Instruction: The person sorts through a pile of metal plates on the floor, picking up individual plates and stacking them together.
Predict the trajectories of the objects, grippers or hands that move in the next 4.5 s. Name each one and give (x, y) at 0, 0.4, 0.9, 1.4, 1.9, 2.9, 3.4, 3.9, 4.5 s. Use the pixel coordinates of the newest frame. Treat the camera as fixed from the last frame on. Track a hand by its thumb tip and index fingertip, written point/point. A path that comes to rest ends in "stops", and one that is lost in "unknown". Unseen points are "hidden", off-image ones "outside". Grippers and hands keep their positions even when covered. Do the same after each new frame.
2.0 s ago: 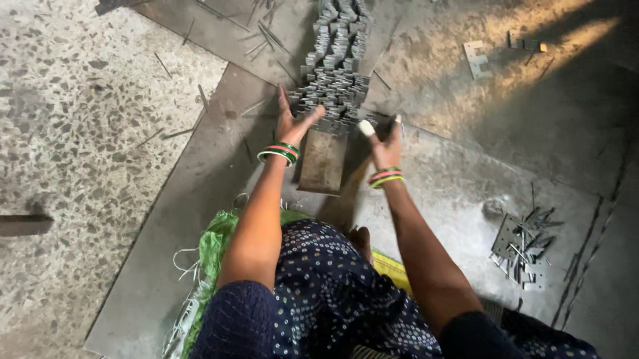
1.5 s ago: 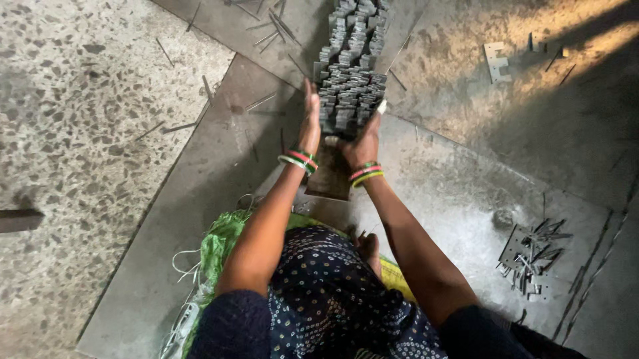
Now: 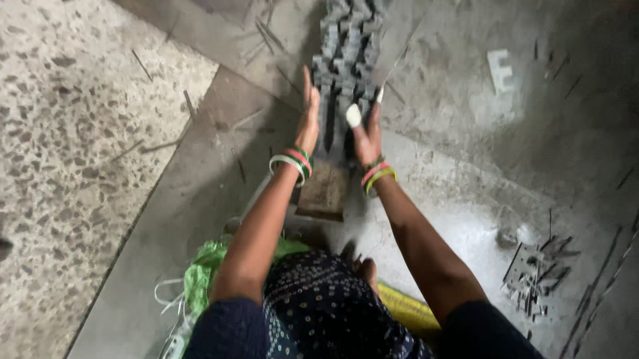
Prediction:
long stack of E-shaped metal plates: (347, 75) (346, 68) (348, 64) (347, 65) (344, 66) (355, 44) (344, 66) (344, 66) (345, 72)
left hand: (312, 93)/(304, 70) (342, 81)/(318, 49) (307, 21)/(312, 6) outside outside outside (300, 6)/outside (318, 146)/(293, 96) (317, 160)/(300, 125)
right hand: (354, 110)/(379, 90) (363, 95)/(384, 77) (371, 56)/(383, 39) (400, 11)/(404, 5) (375, 11)/outside outside (397, 42)/(402, 32) (369, 147)/(386, 126) (351, 161)/(369, 150)

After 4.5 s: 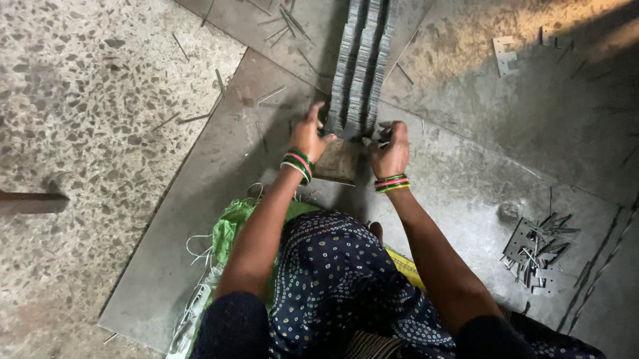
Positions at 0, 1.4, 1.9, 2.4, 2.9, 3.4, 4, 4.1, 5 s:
long stack of E-shaped metal plates: (363, 55) (367, 53) (369, 46) (374, 34) (354, 23) stops
long thin metal rod with handle: (607, 261) (607, 261) (607, 261) (607, 261) (607, 261) (607, 261) (516, 56) outside outside
left hand: (334, 138)/(319, 103) (356, 106)/(352, 100) (357, 198)/(355, 179) (348, 196)/(351, 179) (388, 215)/(384, 179) (413, 210)/(417, 183) (427, 214)/(427, 187) (429, 214)/(432, 185) (429, 216)/(433, 184)
right hand: (367, 138)/(384, 128) (356, 140)/(389, 108) (356, 133)/(357, 106) (364, 119)/(361, 91) (558, 239)/(575, 226) (552, 331)/(562, 324) (524, 156)/(532, 128) (496, 97)/(506, 72) (469, 96)/(469, 75)

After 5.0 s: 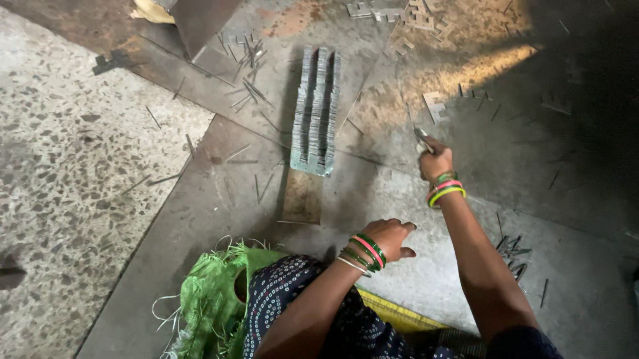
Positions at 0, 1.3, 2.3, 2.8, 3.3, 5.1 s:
long thin metal rod with handle: (397, 72) (432, 117) (430, 97) (428, 80) (479, 137) (512, 116)
bunch of loose E-shaped metal plates: (401, 15) (401, 15) (401, 15) (424, 22) (430, 59) (451, 83)
right hand: (426, 156)/(422, 140) (472, 197)/(467, 185) (454, 183)/(451, 164) (491, 165)/(485, 165) (530, 241)/(524, 220) (520, 211)/(514, 198)

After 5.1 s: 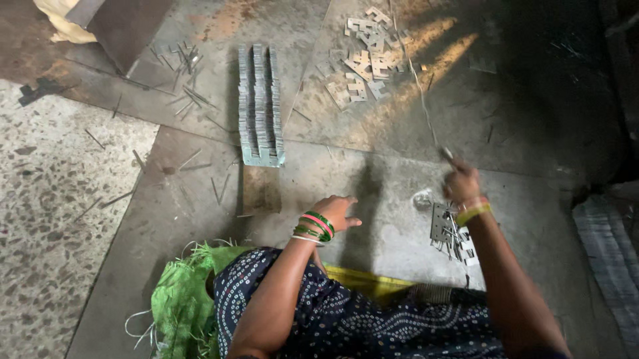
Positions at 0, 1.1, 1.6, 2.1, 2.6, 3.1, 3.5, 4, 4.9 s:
long thin metal rod with handle: (415, 78) (399, 122) (497, 188) (472, 71) (452, 125) (432, 151) (491, 191) (519, 92) (518, 89)
bunch of loose E-shaped metal plates: (364, 58) (367, 64) (394, 82) (394, 82) (394, 82) (399, 86) (411, 104) (406, 102) (406, 102)
right hand: (451, 165)/(445, 155) (455, 222)/(451, 213) (585, 326)/(574, 311) (488, 165)/(485, 144) (495, 244)/(493, 228) (486, 265)/(484, 256) (526, 314)/(518, 296) (515, 176)/(512, 160) (508, 172)/(507, 159)

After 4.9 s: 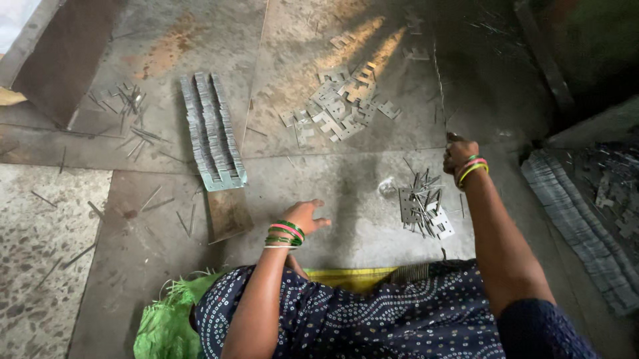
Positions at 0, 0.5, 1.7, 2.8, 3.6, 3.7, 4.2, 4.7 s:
long thin metal rod with handle: (437, 70) (406, 143) (399, 188) (410, 197) (407, 214) (410, 218) (427, 238) (431, 188)
bunch of loose E-shaped metal plates: (339, 103) (339, 103) (341, 110) (341, 108) (347, 116) (350, 119) (349, 123) (346, 123)
right hand: (450, 146)/(447, 134) (448, 236)/(447, 221) (477, 316)/(474, 298) (490, 329)/(483, 312) outside/(500, 349) outside/(515, 353) outside/(507, 353) (493, 290)/(486, 272)

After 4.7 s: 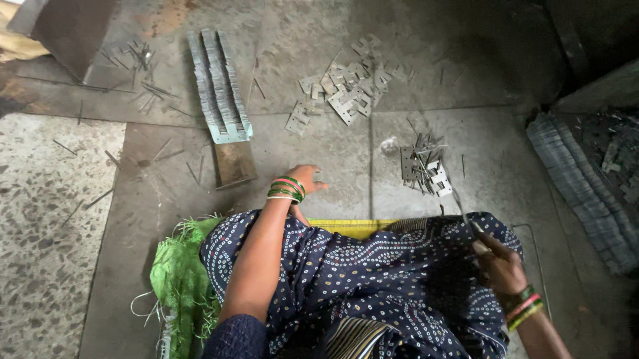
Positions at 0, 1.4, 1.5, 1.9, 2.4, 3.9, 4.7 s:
long thin metal rod with handle: (426, 152) (438, 195) (458, 197) (476, 208) (500, 150) (471, 112) (471, 112)
bunch of loose E-shaped metal plates: (346, 88) (344, 104) (344, 105) (344, 105) (344, 105) (322, 121) (323, 118)
left hand: (325, 187)/(319, 169) (323, 190)/(316, 173) (322, 189)/(315, 172) (326, 191)/(320, 173) (332, 135)/(336, 135) (326, 137)/(327, 140) (327, 136)/(328, 141)
right hand: (480, 247)/(475, 232) (499, 312)/(496, 294) (498, 305)/(494, 286) (518, 290)/(513, 271) (519, 239)/(516, 224) (369, 137)/(370, 124) (373, 149)/(363, 144)

